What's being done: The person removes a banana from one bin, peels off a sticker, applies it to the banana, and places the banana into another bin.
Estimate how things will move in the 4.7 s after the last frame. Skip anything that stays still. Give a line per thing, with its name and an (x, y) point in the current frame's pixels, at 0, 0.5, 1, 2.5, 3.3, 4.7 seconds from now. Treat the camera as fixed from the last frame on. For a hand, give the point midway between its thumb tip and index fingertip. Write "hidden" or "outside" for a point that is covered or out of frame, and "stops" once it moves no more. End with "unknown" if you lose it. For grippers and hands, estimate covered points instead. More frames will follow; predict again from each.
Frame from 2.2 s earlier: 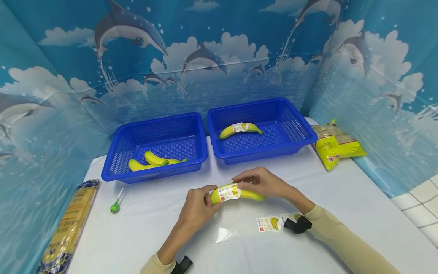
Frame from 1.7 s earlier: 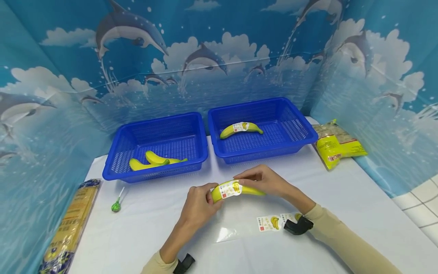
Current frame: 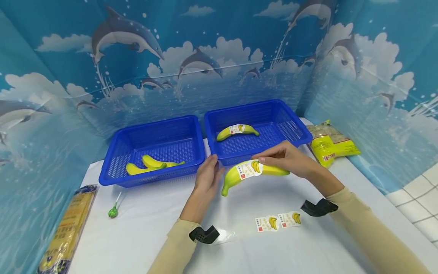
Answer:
yellow banana with label: (253, 169) (250, 149) (243, 130) (237, 122) (239, 131) (238, 137)
right hand: (264, 160) (260, 140) (252, 119) (246, 116) (249, 126) (248, 123)

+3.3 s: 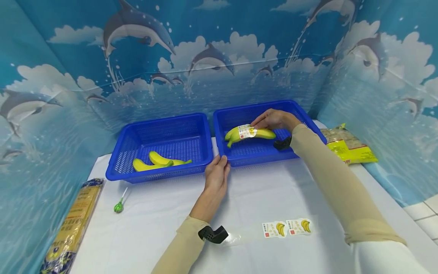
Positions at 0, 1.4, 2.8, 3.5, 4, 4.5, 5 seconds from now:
left hand: (231, 156) (231, 155) (234, 162) (226, 169) (196, 162) (143, 153) (112, 161)
right hand: (260, 126) (259, 123) (251, 137) (237, 147) (227, 149) (216, 154) (208, 155)

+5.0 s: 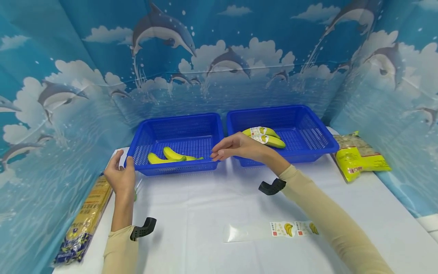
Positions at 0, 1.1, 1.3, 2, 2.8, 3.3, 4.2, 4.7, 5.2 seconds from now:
yellow banana with green tips: (173, 155) (173, 155) (175, 147) (184, 139) (184, 139) (184, 139) (185, 142) (184, 138) (184, 134)
plain yellow banana: (169, 161) (169, 161) (167, 156) (178, 151) stops
right hand: (222, 153) (184, 150) (182, 147) (193, 132) (199, 135) (196, 136) (199, 141) (197, 137) (200, 132)

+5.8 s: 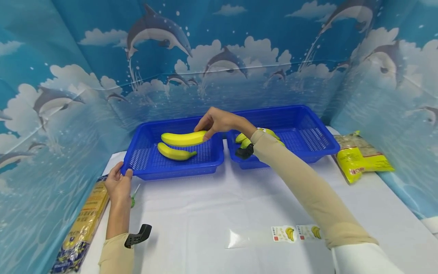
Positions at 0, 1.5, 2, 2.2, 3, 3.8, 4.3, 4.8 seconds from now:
yellow banana with green tips: (186, 139) (223, 177) (232, 197) (235, 204) (237, 213) stops
left hand: (131, 166) (130, 167) (130, 167) (130, 167) (130, 168) (127, 167) (170, 155) (275, 238)
right hand: (205, 136) (246, 173) (256, 193) (258, 199) (259, 208) (262, 209) (270, 203) (275, 199)

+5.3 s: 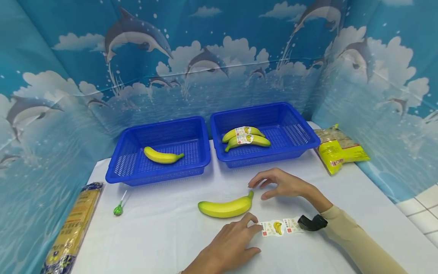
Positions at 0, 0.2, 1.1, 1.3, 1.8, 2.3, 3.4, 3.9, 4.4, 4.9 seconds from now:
sticker backing strip: (262, 229) (262, 229) (262, 233) (262, 235) (259, 236) (246, 219) (241, 221) stops
banana picture sticker: (272, 228) (271, 228) (272, 231) (272, 234) (267, 234) (257, 216) (247, 211) (248, 209) (248, 214) (252, 216)
left hand: (268, 239) (266, 239) (261, 233) (260, 237) (255, 240) (248, 225) (249, 215) stops
right hand: (262, 192) (262, 193) (263, 195) (262, 195) (262, 194) (256, 215) (251, 212) (251, 212) stops

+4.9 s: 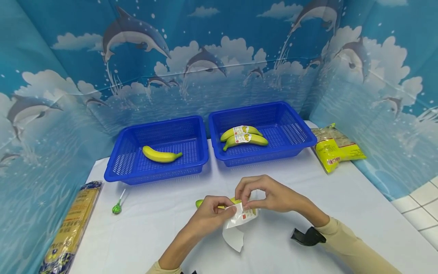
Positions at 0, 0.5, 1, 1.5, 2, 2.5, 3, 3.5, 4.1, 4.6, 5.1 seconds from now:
sticker backing strip: (235, 219) (242, 222) (247, 228) (247, 231) (256, 239) stops
banana picture sticker: (248, 214) (254, 213) (252, 215) (251, 216) (251, 219) (250, 217) (245, 215) (230, 203) (227, 205) stops
left hand: (245, 211) (245, 218) (246, 227) (244, 234) (245, 235) (246, 226) (241, 219) (228, 208) (225, 209) stops
right hand: (251, 208) (251, 206) (250, 207) (250, 206) (247, 209) (244, 208) (241, 206) (245, 198) (242, 200) stops

